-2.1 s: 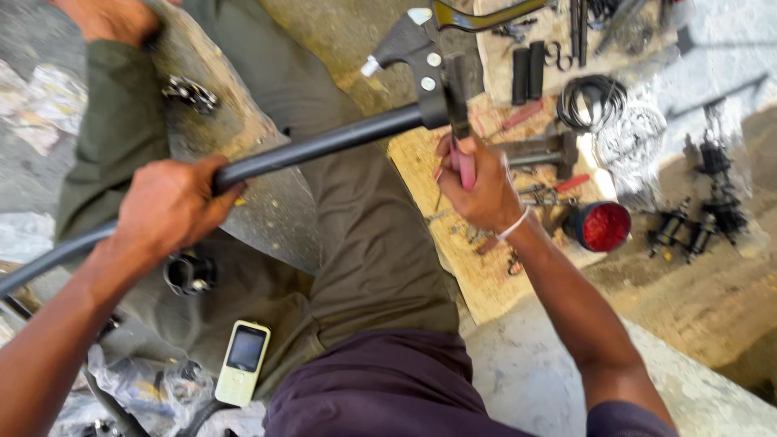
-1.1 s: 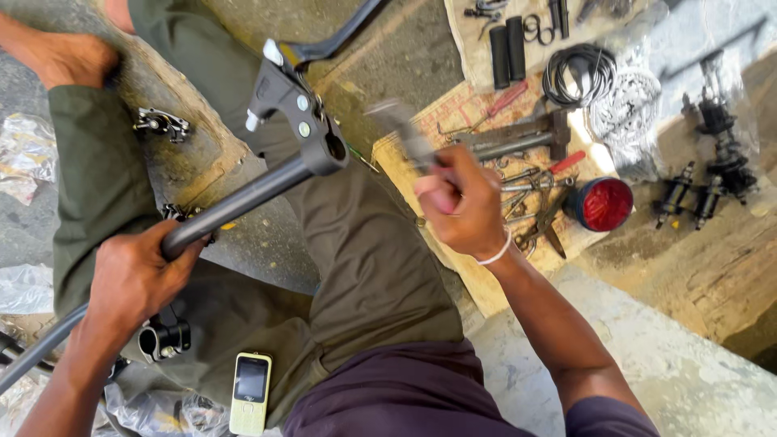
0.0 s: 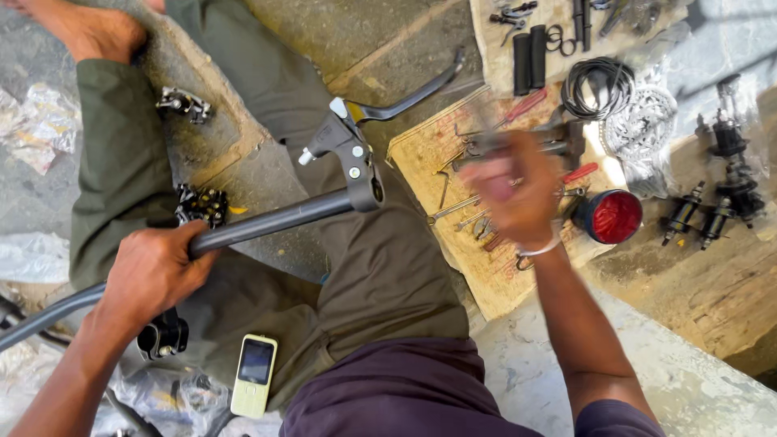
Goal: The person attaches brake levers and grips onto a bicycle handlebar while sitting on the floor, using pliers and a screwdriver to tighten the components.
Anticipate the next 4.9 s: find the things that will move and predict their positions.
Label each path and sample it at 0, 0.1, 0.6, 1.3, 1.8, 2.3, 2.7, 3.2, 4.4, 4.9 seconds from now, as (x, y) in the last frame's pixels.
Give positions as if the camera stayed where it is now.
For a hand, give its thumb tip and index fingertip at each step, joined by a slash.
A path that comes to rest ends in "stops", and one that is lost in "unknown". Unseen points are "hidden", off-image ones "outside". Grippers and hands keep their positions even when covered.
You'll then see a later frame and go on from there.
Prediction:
black bicycle handlebar with stem: (155, 261) (152, 266) (137, 275) (211, 265) (193, 265) (197, 267) (198, 263) (191, 259) (191, 278) (186, 306)
black brake lever: (346, 134) (348, 135) (315, 130) (376, 155) (389, 160) (377, 148) (379, 149) (384, 159) (389, 160) (383, 175)
red-handled pliers: (495, 152) (708, 137) (683, 116) (480, 214) (438, 245) stops
metal Allen key: (444, 187) (444, 187) (444, 187) (444, 187) hidden hidden hidden hidden (457, 202) (459, 203)
left hand: (217, 244)/(203, 244) (216, 245)/(203, 245) (201, 247)/(187, 248) (262, 248)/(249, 244) (234, 252)/(211, 238) (201, 272)/(214, 264) (203, 262)/(223, 258) (177, 245)/(207, 256) (163, 281)/(194, 269) (199, 316)/(186, 285)
right hand: (479, 162)/(496, 146) (619, 128)/(638, 124) (594, 144)/(627, 149) (466, 234)/(482, 235) (405, 203)/(367, 129) (387, 202)/(383, 115) (386, 204)/(384, 119) (393, 209)/(340, 153) (452, 205)/(455, 204) (439, 198)/(446, 197)

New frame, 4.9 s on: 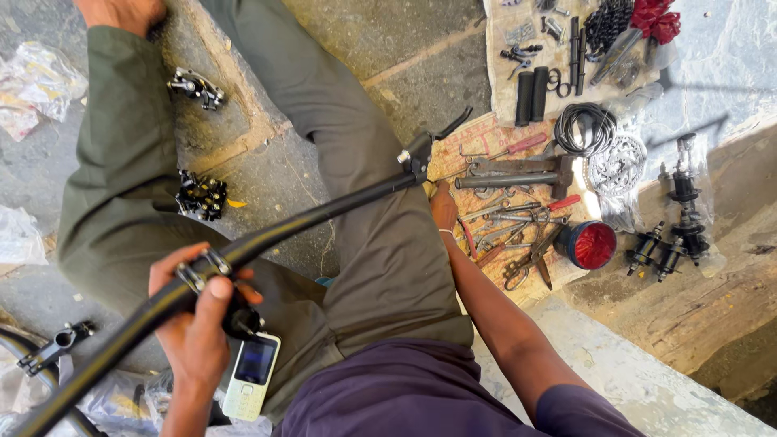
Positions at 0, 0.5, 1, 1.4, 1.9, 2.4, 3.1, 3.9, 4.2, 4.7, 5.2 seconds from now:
black bicycle handlebar with stem: (206, 269) (296, 355) (231, 280) (238, 286) (255, 300) (279, 318) (277, 315) (222, 287) (225, 283) (227, 286) (210, 283)
black brake lever: (420, 151) (417, 180) (411, 151) (407, 147) (397, 141) (399, 144) (398, 141) (396, 147) stops
metal Allen key: (451, 195) (459, 194) (436, 174) (430, 175) (423, 192) (428, 167) (431, 179) (439, 160) (440, 164) (440, 156) (439, 176)
left hand: (225, 279)/(203, 249) (330, 363)/(283, 319) (258, 290)/(220, 256) (266, 294)/(228, 263) (283, 310)/(243, 280) (317, 330)/(263, 294) (311, 327)/(259, 292) (239, 290)/(219, 269) (241, 287)/(220, 264) (246, 290)/(221, 268) (221, 289)/(207, 267)
right hand: (425, 192)/(431, 192) (461, 199)/(461, 196) (439, 178)/(436, 184) (432, 171)/(426, 181) (432, 166)/(424, 175) (432, 163)/(428, 173) (424, 165)/(423, 178) (444, 159)/(444, 131) (443, 162)/(442, 141) (437, 155)/(439, 168) (461, 168)/(455, 160)

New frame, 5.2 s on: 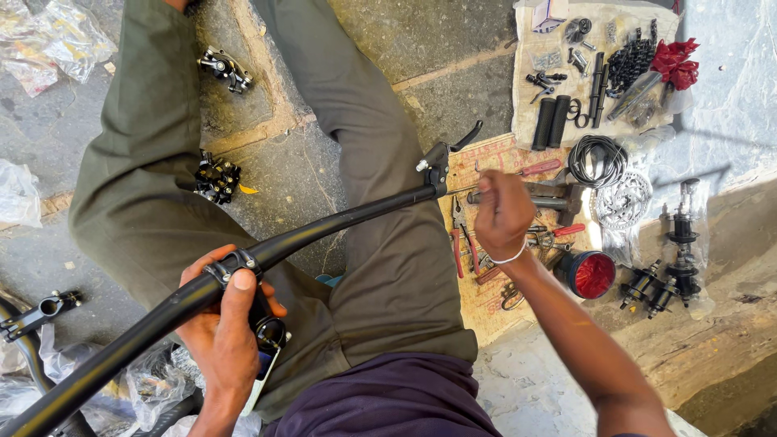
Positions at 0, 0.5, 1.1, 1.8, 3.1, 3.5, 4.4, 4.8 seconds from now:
black bicycle handlebar with stem: (236, 267) (199, 272) (170, 325) (177, 286) (313, 382) (192, 279) (227, 326) (227, 325)
black brake lever: (437, 158) (446, 181) (484, 281) (456, 194) (439, 176) (423, 134) (424, 150) (423, 149)
metal Allen key: (465, 189) (474, 191) (491, 194) hidden hidden (436, 181) stops
left hand: (247, 274)/(232, 250) (151, 271)/(206, 252) (99, 359)/(176, 288) (129, 305)/(181, 257) (289, 382)/(332, 349) (211, 304)/(193, 241) (257, 351)/(229, 275) (259, 347)/(229, 271)
right hand: (488, 184)/(483, 176) (446, 229)/(453, 166) (509, 333)/(456, 283) (453, 238)/(435, 174) (441, 199)/(441, 198) (447, 196)/(435, 200) (449, 189)/(433, 197) (441, 187)/(429, 195)

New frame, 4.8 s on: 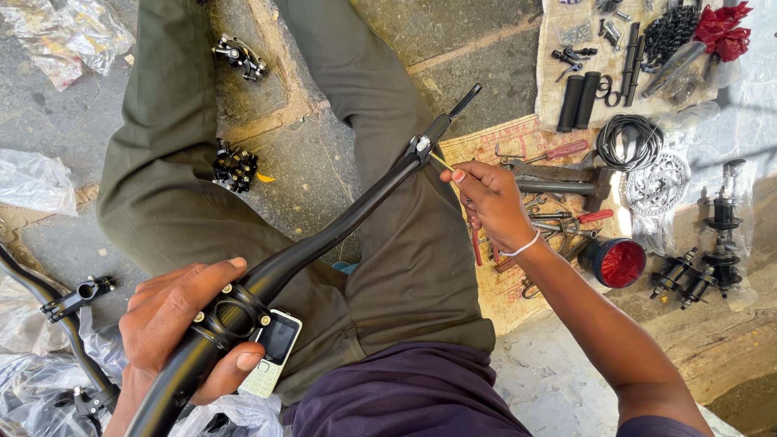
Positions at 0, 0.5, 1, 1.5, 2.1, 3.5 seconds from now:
black bicycle handlebar with stem: (231, 316) (200, 278) (192, 275) (160, 329) (137, 321) (247, 271)
black brake lever: (431, 134) (425, 121) (457, 162) (469, 278) (440, 276) (409, 226)
metal Allen key: (446, 166) (483, 154) (486, 166) (489, 179) (489, 179) hidden
left hand: (263, 338)/(233, 262) (212, 295)/(203, 236) (160, 288)/(212, 251) (110, 343)/(185, 296) (89, 319)/(165, 284) (216, 272)/(262, 264)
right hand: (457, 172)/(444, 181) (490, 169)/(491, 157) (448, 219)/(428, 145) (486, 328)/(415, 264) (455, 312)/(386, 247) (425, 271)/(374, 222)

